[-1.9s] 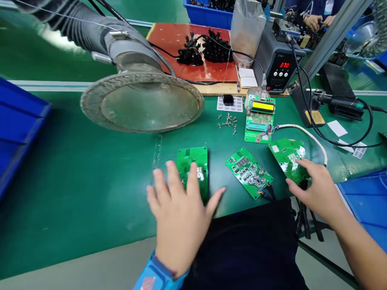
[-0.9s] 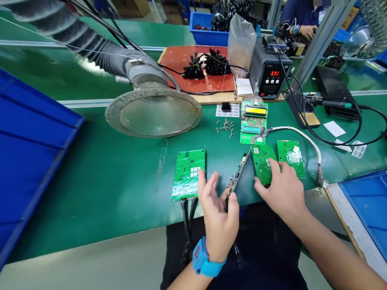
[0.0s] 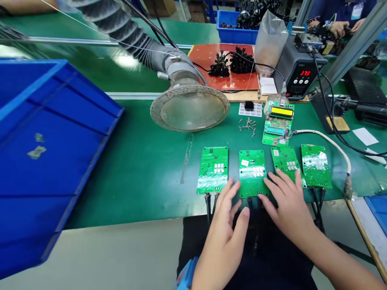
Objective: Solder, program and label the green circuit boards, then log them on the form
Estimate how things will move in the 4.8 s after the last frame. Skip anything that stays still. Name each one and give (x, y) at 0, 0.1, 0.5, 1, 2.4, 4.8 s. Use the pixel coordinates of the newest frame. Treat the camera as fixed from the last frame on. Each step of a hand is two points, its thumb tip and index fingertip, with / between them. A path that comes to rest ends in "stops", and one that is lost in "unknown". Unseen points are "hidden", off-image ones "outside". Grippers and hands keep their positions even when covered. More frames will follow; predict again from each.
left hand: (244, 206)/(242, 183) (239, 208)/(242, 190) (244, 206)/(248, 193) unknown
right hand: (263, 195)/(263, 183) (268, 189)/(267, 179) (267, 164)/(258, 162) (376, 167)/(374, 164) (263, 166)/(263, 167) (367, 196)/(360, 195)

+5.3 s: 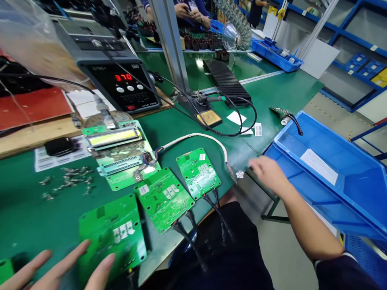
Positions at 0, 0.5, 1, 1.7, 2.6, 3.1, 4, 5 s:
small white barcode label sheet: (258, 129) (272, 125) (137, 289) outside outside outside outside outside
right hand: (252, 163)/(249, 164) (268, 125)/(278, 115) outside/(118, 251) outside/(120, 260) outside outside unknown

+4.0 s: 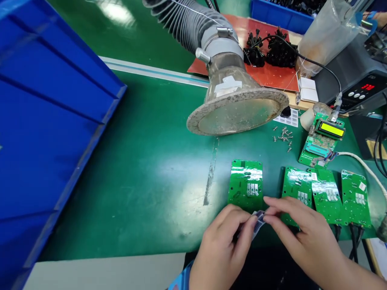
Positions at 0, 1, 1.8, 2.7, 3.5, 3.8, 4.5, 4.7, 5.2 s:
small white barcode label sheet: (257, 222) (250, 187) (283, 207) (299, 229) (298, 202) (317, 194) (352, 238) (349, 227) (347, 230)
left hand: (253, 220)/(256, 228) (245, 191)/(245, 190) (266, 203)/(269, 210) (285, 215)/(279, 218) (290, 191)/(286, 189) (304, 182)/(294, 191) (329, 218)/(329, 226) (328, 210)/(321, 216) (324, 208)/(313, 214)
right hand: (269, 220)/(261, 204) (258, 158)/(262, 156) (278, 198)/(273, 197) (313, 174)/(305, 174) (316, 174)/(307, 161) (341, 194)/(329, 180) (326, 227)/(323, 215) (323, 217)/(322, 213) (332, 216)/(324, 208)

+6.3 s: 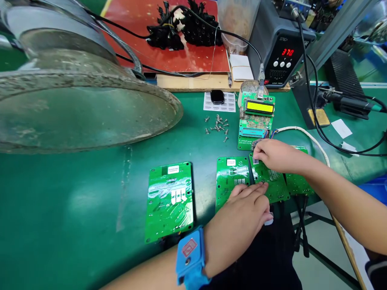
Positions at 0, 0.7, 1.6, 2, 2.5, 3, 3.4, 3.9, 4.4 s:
small white barcode label sheet: (268, 219) (268, 217) (262, 209) (250, 225) (267, 220) (273, 222) (279, 211) (279, 206) (280, 204)
left hand: (271, 216)/(266, 220) (271, 213)/(266, 220) (271, 196)/(267, 202) (280, 202)/(266, 210) (308, 198)/(288, 201) (300, 203)/(290, 200) (300, 193)/(298, 195) (296, 184)/(295, 187) (296, 181)/(295, 185)
right hand: (257, 155)/(259, 162) (259, 155)/(258, 163) (275, 157)/(267, 151) (276, 197)/(276, 202) (305, 179)/(302, 181) (302, 187)/(304, 194) (304, 146)/(306, 153) (302, 149)/(304, 156) (301, 150)/(304, 156)

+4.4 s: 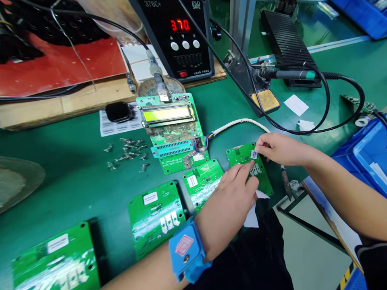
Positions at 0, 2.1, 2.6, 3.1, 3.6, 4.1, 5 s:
green circuit board with black cables: (57, 267) (57, 267) outside outside outside outside outside
green circuit board with black cables: (157, 219) (157, 219) (157, 219) (153, 241) (103, 275) stops
green circuit board with black cables: (204, 184) (204, 184) (204, 184) (204, 184) (204, 184) (212, 217) (111, 259)
small white barcode label sheet: (253, 212) (313, 147) stops
right hand: (255, 148)/(260, 155) (236, 265)/(246, 240) outside/(182, 266) outside/(186, 271) (191, 284)/(196, 245) (237, 238)/(240, 209) (213, 206)/(212, 185)

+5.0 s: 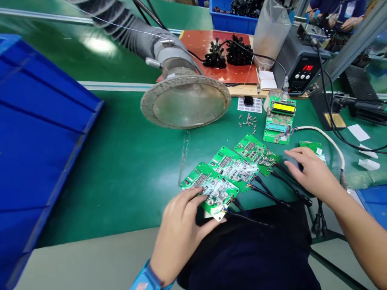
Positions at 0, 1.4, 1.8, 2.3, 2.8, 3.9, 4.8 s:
green circuit board with black cables: (209, 190) (213, 190) (214, 192) (212, 192) (214, 179) stops
green circuit board with black cables: (257, 154) (257, 154) (257, 154) (274, 155) (298, 182) (301, 170) (303, 167)
green circuit board with black cables: (312, 155) (302, 160) (302, 160) (302, 160) (302, 160) (303, 153) (301, 149)
left hand: (222, 218)/(208, 199) (207, 216)/(207, 187) (211, 219)/(208, 190) (206, 214)/(207, 188) (252, 224)/(270, 174) (292, 188)/(288, 161) (300, 186)/(291, 162)
right hand: (289, 164)/(287, 154) (278, 200)/(282, 179) (300, 195)/(294, 189) (316, 189)/(313, 187) (337, 210)/(337, 190) (342, 173)/(331, 166) (340, 165)/(337, 156)

